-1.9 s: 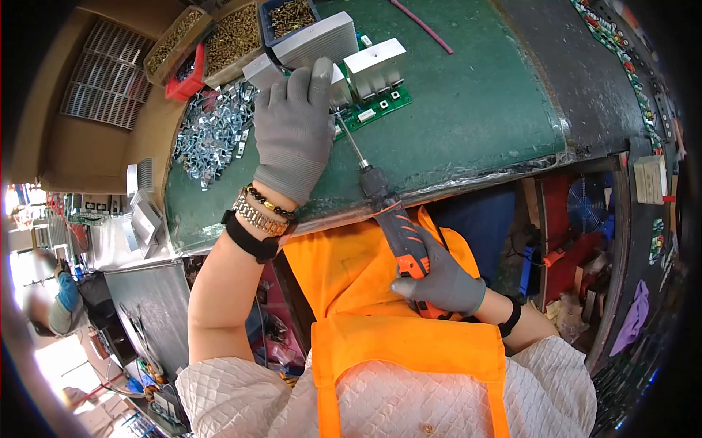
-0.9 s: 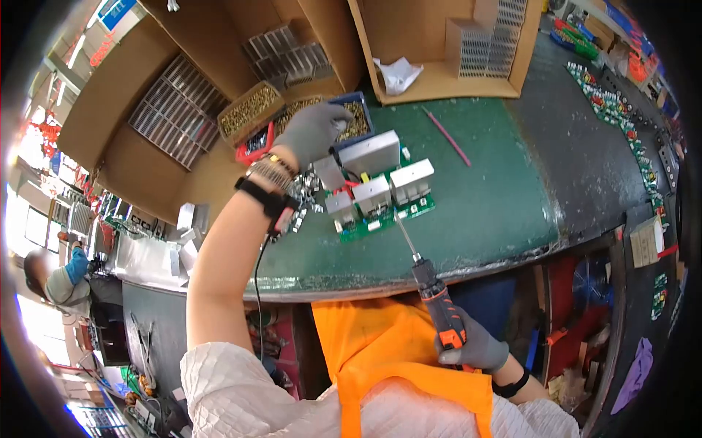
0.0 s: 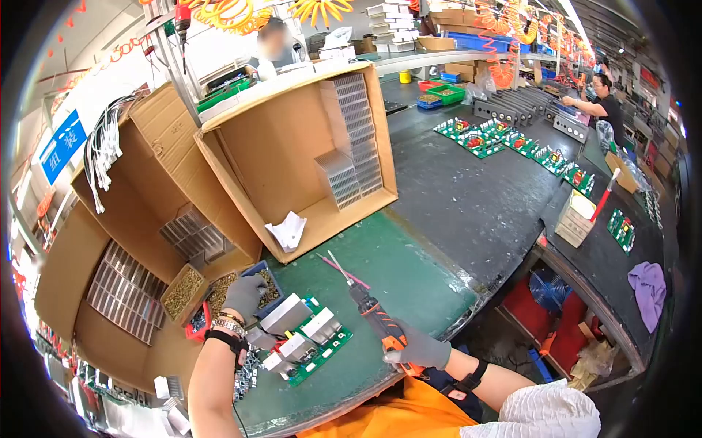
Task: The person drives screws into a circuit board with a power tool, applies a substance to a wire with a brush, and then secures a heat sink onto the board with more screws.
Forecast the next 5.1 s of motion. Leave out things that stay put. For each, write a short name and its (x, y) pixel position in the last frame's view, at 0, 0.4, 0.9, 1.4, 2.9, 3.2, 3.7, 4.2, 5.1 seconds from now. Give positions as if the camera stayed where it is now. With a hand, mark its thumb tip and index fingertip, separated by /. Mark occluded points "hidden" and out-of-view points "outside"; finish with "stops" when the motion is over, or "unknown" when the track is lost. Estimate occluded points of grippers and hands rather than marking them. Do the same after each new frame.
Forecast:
orange and black electric screwdriver: (378, 321) (379, 322) (382, 321) (385, 323) (365, 425) stops
left hand: (265, 291)/(265, 286) (255, 293)/(256, 287) (261, 373)/(262, 370) (285, 397)/(288, 394) (269, 400)/(283, 405) (270, 400)/(284, 403) (276, 406)/(290, 407) (234, 379)/(232, 372) (230, 378)/(226, 375)
right hand: (384, 359)/(380, 326) (384, 359)/(379, 327) (388, 356)/(388, 321) (391, 340)/(384, 327) outside/(377, 425) stops

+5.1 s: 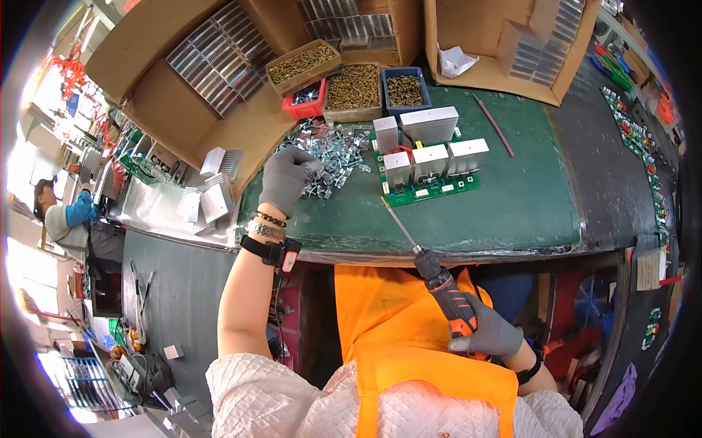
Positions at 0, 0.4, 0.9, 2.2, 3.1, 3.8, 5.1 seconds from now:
orange and black electric screwdriver: (446, 292) (430, 291) (430, 289) (429, 275) (482, 279) (490, 263) (453, 295)
small brass screw: (385, 203) (356, 196) hidden (401, 185) hidden hidden hidden
small silver metal clip: hidden (352, 191) hidden (399, 182) hidden hidden hidden
left hand: (316, 168)/(312, 163) (348, 173)/(354, 186) (377, 194)/(366, 183) (390, 184)/(398, 148) (387, 124)/(395, 101) (409, 80)/(417, 73) (377, 175)/(395, 184)
right hand: (448, 347)/(449, 303) (434, 348)/(436, 300) (432, 344)/(436, 295) (426, 327)/(424, 306) (476, 342)/(469, 299) (484, 317)/(481, 265) (453, 356)/(454, 306)

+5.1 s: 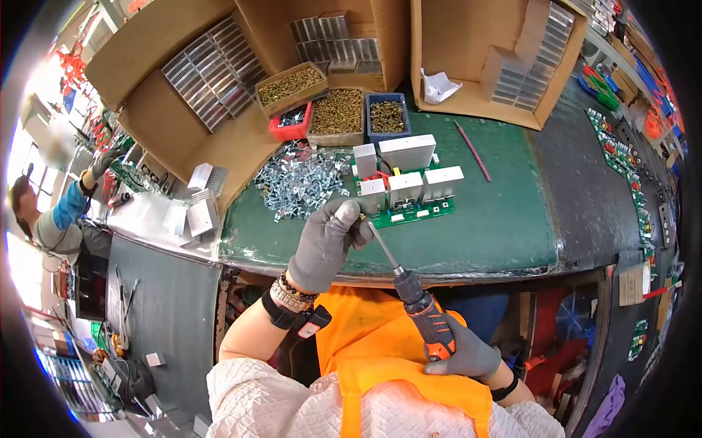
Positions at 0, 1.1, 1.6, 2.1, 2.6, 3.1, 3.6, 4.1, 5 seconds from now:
orange and black electric screwdriver: (424, 314) (458, 297) (454, 304) (501, 357) hidden hidden hidden hidden hidden
small brass screw: (366, 219) (435, 202) hidden hidden hidden hidden hidden hidden hidden
left hand: (350, 202)/(368, 210) (374, 127)/(386, 118) (380, 123)/(378, 113) (549, 188)/(543, 164) outside outside outside outside (470, 285)/(493, 246)
right hand: (424, 372)/(426, 325) (444, 355)/(451, 308) (445, 351)/(448, 305) (480, 396)/(486, 344) (467, 377)/(474, 327) (455, 362)/(466, 319) (442, 360)/(448, 315) (439, 369)/(444, 322) unknown

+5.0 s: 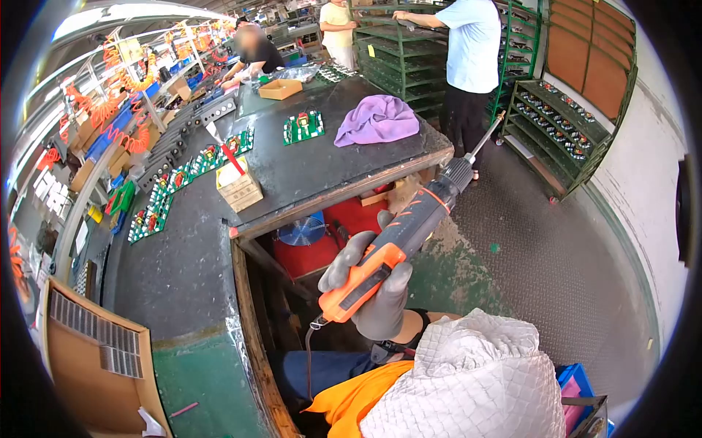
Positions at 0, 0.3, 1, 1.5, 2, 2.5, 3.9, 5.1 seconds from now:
orange and black electric screwdriver: (400, 235) (354, 286) (281, 355) (247, 383) (232, 436) (240, 429) outside outside
small brass screw: (501, 115) hidden hidden hidden (140, 418) (155, 413) hidden hidden

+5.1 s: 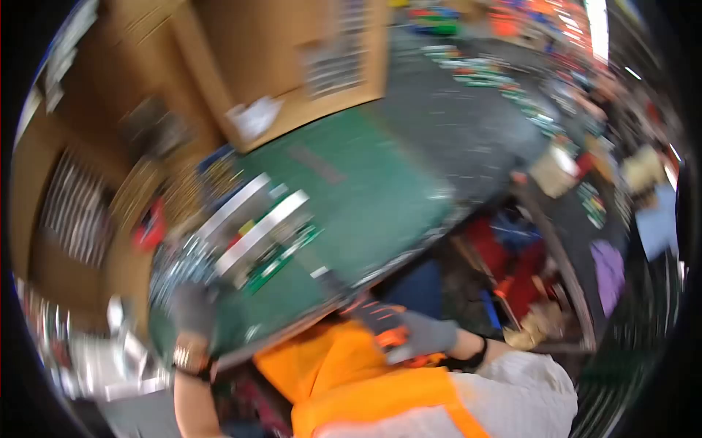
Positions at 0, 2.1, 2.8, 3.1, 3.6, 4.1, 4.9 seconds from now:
orange and black electric screwdriver: (371, 316) (358, 337) (366, 320) (368, 318) (377, 317) (380, 296) (373, 288)
left hand: (215, 295)/(207, 297) (225, 280)/(230, 282) (235, 264)/(234, 265) (249, 271)/(243, 267) (277, 268)/(273, 267) (293, 239)/(289, 233) (288, 231)/(284, 225)
right hand: (387, 361)/(367, 325) (376, 377)/(351, 338) (388, 367)/(371, 321) (386, 363)/(370, 316) (398, 362)/(384, 319) (389, 334)/(382, 303) (390, 324)/(375, 299)

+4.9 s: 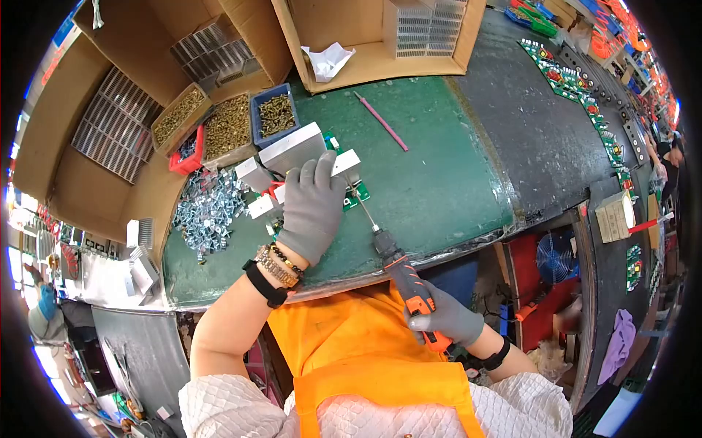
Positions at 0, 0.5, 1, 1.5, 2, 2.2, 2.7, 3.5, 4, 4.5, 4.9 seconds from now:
orange and black electric screwdriver: (406, 279) (405, 284) (410, 302) (402, 299) (378, 314) (387, 315) (406, 290) (393, 285) (390, 284) (401, 280) (402, 276)
left hand: (333, 191)/(331, 184) (337, 193)/(333, 181) (271, 131)/(274, 127) (292, 140)/(292, 132) (278, 210)/(291, 218) (296, 219)/(303, 223) (331, 205)/(327, 153) (330, 200)/(325, 160) (329, 199)/(325, 161) (346, 200)/(331, 161) (348, 198)/(333, 163)
right hand: (409, 324)/(404, 290) (409, 326)/(401, 296) (415, 351)/(406, 310) (404, 356)/(402, 301) (390, 375)/(380, 318) (397, 373)/(392, 318) (405, 340)/(409, 300) (393, 331)/(394, 294) (394, 328)/(385, 299) (400, 327)/(401, 292) (403, 323)/(401, 290)

